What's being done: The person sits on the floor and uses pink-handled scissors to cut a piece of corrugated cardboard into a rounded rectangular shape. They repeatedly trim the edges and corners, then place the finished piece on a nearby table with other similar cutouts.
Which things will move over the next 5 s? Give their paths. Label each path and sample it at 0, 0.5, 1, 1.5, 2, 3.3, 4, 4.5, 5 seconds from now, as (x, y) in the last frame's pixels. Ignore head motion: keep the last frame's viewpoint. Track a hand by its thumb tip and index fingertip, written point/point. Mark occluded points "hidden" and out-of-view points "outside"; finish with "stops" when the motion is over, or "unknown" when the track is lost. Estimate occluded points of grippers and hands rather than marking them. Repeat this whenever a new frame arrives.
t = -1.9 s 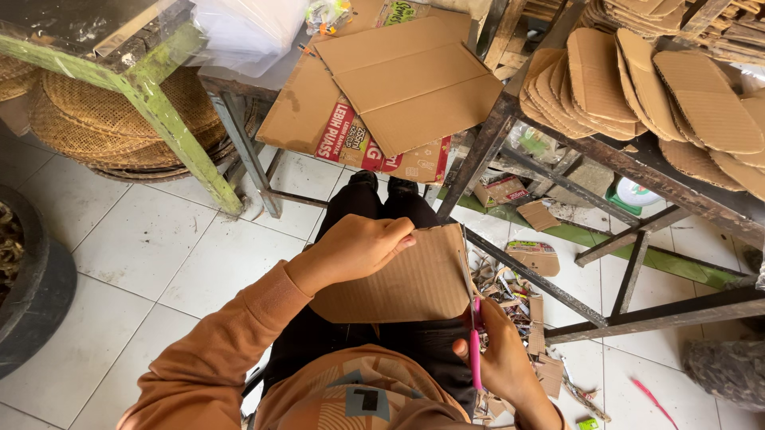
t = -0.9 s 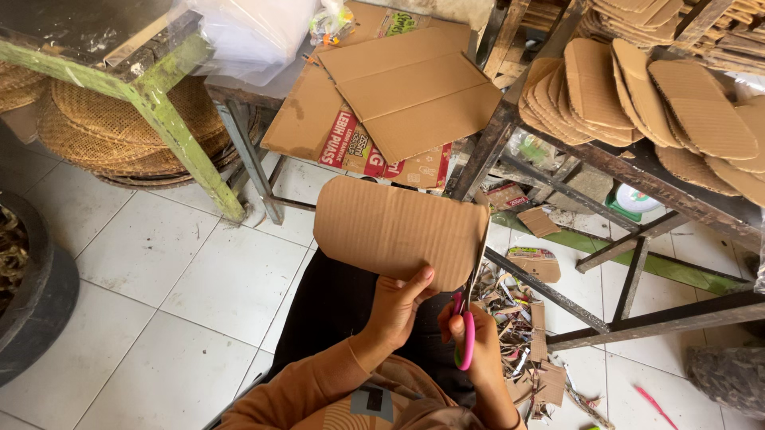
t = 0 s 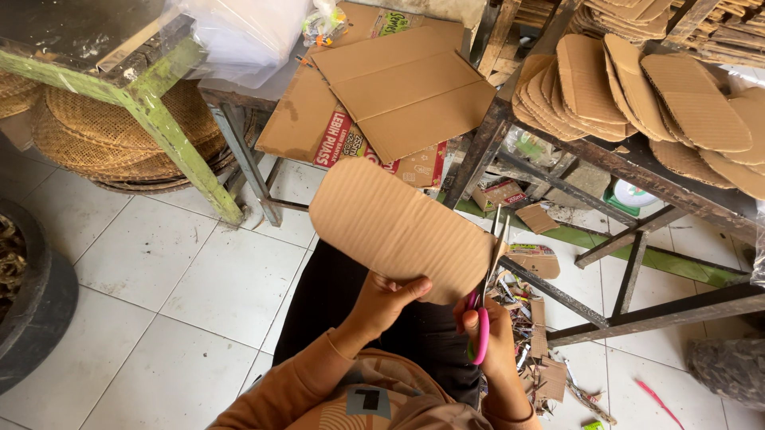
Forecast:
pink-handled scissors: (484, 291) (478, 296) (494, 286) (519, 276) (525, 251) (463, 309) (473, 308) (472, 311) (465, 310)
rounded cardboard cutout: (404, 231) (406, 204) (411, 195) (410, 237) (435, 309) (412, 273) (405, 270) (394, 268) (380, 268)
left hand: (427, 286)/(424, 285) (406, 260)/(408, 238) (408, 243)/(404, 215) (434, 275)/(432, 268) (380, 272)/(394, 251) (379, 240)/(381, 246) (390, 236)/(381, 235) (393, 236)/(378, 237) (399, 239)/(376, 236)
right hand: (470, 315)/(455, 315) (466, 318)/(458, 325) (476, 303)/(466, 310) (474, 280)/(474, 271) (489, 281)/(497, 260) (448, 328)/(452, 315) (453, 330)/(464, 321) (452, 334)/(462, 325) (445, 329)/(458, 332)

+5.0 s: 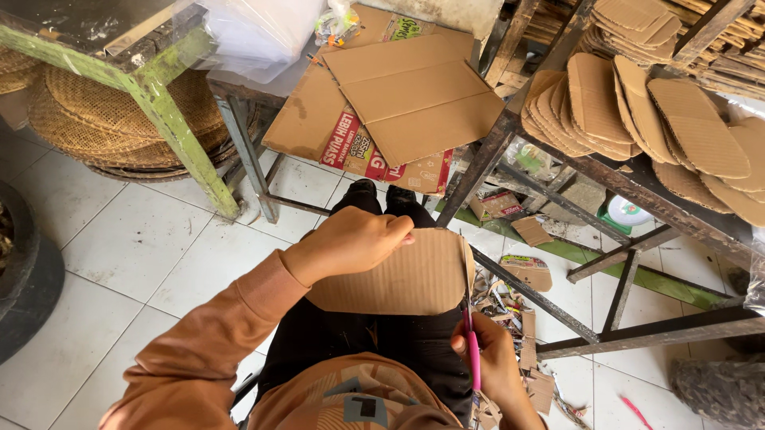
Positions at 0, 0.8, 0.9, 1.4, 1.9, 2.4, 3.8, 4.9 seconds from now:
pink-handled scissors: (469, 318) (477, 296) (470, 298) (465, 305) (478, 308) (480, 313) (522, 300) (559, 388)
rounded cardboard cutout: (390, 271) (414, 225) (407, 228) (398, 235) (405, 240) (405, 222) (483, 204) (713, 116)
left hand: (411, 243)/(387, 239) (399, 268)/(368, 246) (422, 289)/(418, 264) (439, 293)/(438, 296) (441, 303)/(441, 301) (428, 292)/(427, 284) (462, 256)/(459, 222) (720, 118)/(698, 122)
right hand: (448, 336)/(459, 340) (463, 315)/(450, 316) (452, 316)/(443, 317) (451, 328)/(440, 322) (467, 340)/(449, 323) (466, 340)/(459, 332) (502, 314)/(490, 327) (537, 389)/(521, 392)

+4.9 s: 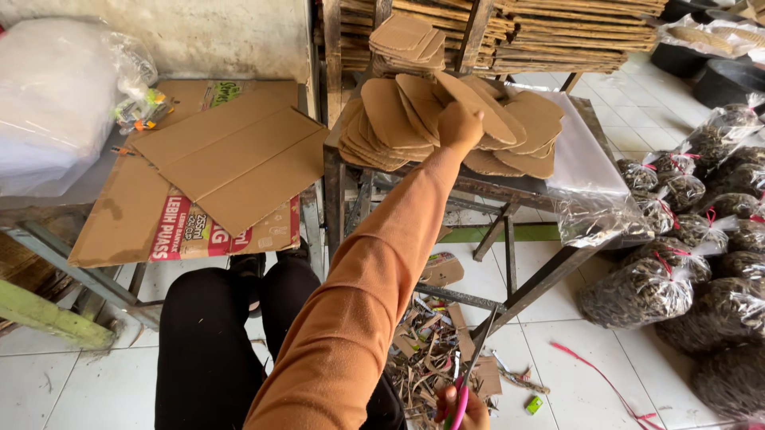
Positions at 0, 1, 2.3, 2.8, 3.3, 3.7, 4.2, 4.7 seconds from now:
pink-handled scissors: (467, 376) (407, 360) (318, 403) (295, 375) (297, 369) stops
rounded cardboard cutout: (478, 107) (447, 129) stops
large creased plain cardboard sheet: (229, 158) (241, 151) (192, 239) (228, 249) (228, 258) (228, 258) (218, 262) (220, 261)
left hand: (484, 108)/(473, 114) (192, 167)/(185, 166) (250, 315)/(245, 310) (254, 313)/(265, 314) (265, 327)/(265, 319) (267, 329)/(269, 326) (261, 332)/(263, 332) (265, 348)/(270, 345)
right hand: (449, 388)/(440, 396) (390, 380)/(387, 389) outside/(303, 420) (293, 396)/(282, 403) (302, 377)/(289, 399) (297, 379)/(290, 399) (293, 381)/(290, 404) (288, 380)/(282, 398)

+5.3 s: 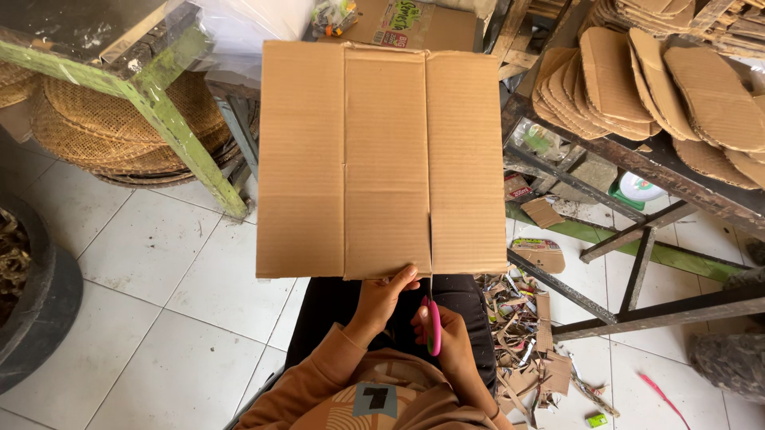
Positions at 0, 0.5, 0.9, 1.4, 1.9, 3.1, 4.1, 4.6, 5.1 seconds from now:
pink-handled scissors: (432, 299) (441, 295) (441, 294) (448, 289) (433, 272) (512, 332) outside outside (646, 293)
rounded cardboard cutout: (715, 98) (715, 98) (715, 98) (715, 98) (715, 98) (715, 98) (733, 88) (744, 92) (557, 203)
large creased plain cardboard sheet: (384, 161) (400, 160) (400, 155) (426, 159) (394, 157) (373, 134) (380, 170) (380, 168) (378, 163)
left hand: (410, 268)/(414, 267) (417, 294)/(421, 298) (416, 295)/(419, 292) (422, 298)/(426, 295) (391, 264)/(402, 268) (352, 209)/(354, 194) (373, 225)/(377, 220) (374, 232)/(376, 221) (410, 248)/(410, 247)
right hand: (424, 308)/(414, 323) (426, 300)/(416, 308) (430, 297)/(416, 304) (439, 290)/(427, 300) (429, 272)/(418, 283) (500, 345)/(485, 336) (738, 126)/outside outside (598, 274)/(590, 278)

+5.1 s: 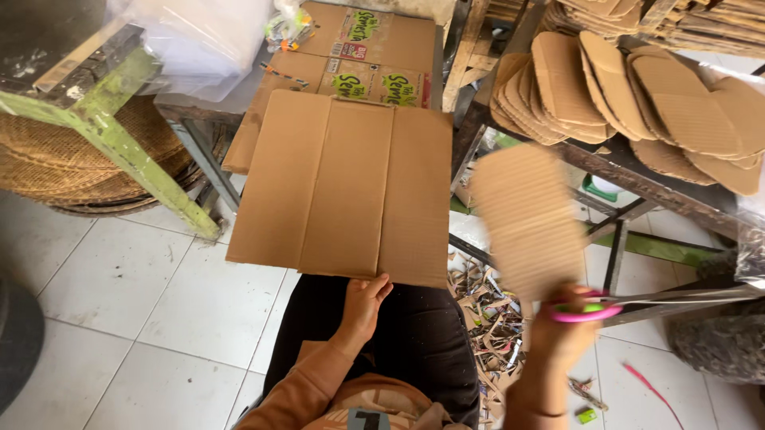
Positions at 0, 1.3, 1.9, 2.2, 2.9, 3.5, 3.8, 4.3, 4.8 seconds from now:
pink-handled scissors: (624, 307) (467, 281) (461, 278) (466, 279) (408, 309) (384, 258) (390, 257) (391, 250) (396, 264)
rounded cardboard cutout: (528, 225) (418, 234) (411, 245) (411, 245) (410, 249) (415, 243) (422, 249) (412, 256) (422, 286)
large creased plain cardboard sheet: (347, 188) (353, 188) (348, 196) (350, 196) (346, 198) (349, 197) (343, 173) (348, 192) (361, 219)
left hand: (385, 274)/(385, 272) (395, 274)/(394, 273) (387, 284)/(387, 283) (387, 284)/(388, 281) (386, 290)/(384, 289) (388, 301)/(387, 290) (376, 298)/(376, 292) (335, 274)/(349, 267) (339, 292)/(344, 281)
right hand: (575, 290)/(568, 294) (430, 287)/(445, 288) (430, 282)/(443, 279) (441, 283)/(447, 281) (431, 309)/(402, 347) (393, 257)/(373, 286) (410, 265)/(379, 294) (410, 252)/(384, 283) (397, 264)/(371, 275)

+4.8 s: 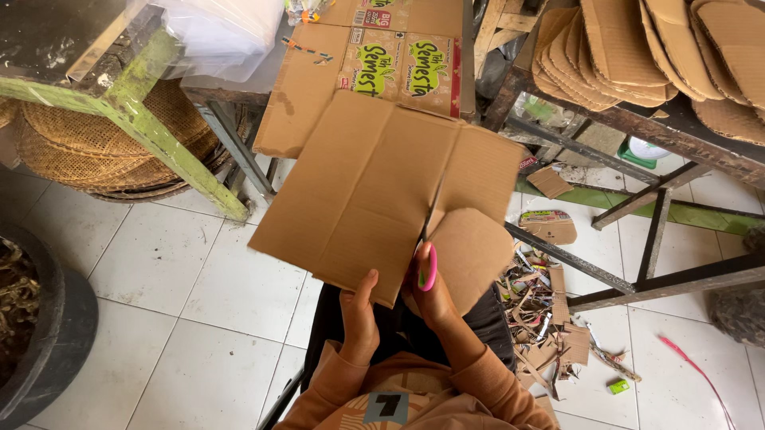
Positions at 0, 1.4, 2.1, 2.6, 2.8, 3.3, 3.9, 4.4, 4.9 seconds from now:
pink-handled scissors: (427, 242) (406, 247) (504, 256) (472, 205) (471, 206) (467, 206) (502, 320) (483, 332) (476, 331)
rounded cardboard cutout: (463, 260) (463, 260) (453, 250) (437, 229) (435, 227) (432, 230) (380, 268) (391, 250) (385, 255)
large creased plain cardboard sheet: (388, 198) (368, 195) (370, 182) (368, 184) (371, 180) (366, 185) (381, 201) (395, 177) (393, 183)
left hand: (370, 273)/(374, 262) (367, 277)/(373, 270) (406, 266)/(404, 277) (385, 265)/(399, 265) (390, 268)/(401, 257) (415, 270)/(412, 262) (331, 273)/(335, 246) (337, 261)/(341, 251) (333, 263)/(325, 248)
right hand: (428, 243)/(401, 255) (408, 256)/(392, 280) (463, 269)/(492, 272) (454, 238)/(477, 231) (452, 237)/(470, 222) (449, 240)/(467, 226) (520, 335)/(494, 356) (496, 345)/(474, 356) (486, 343)/(467, 358)

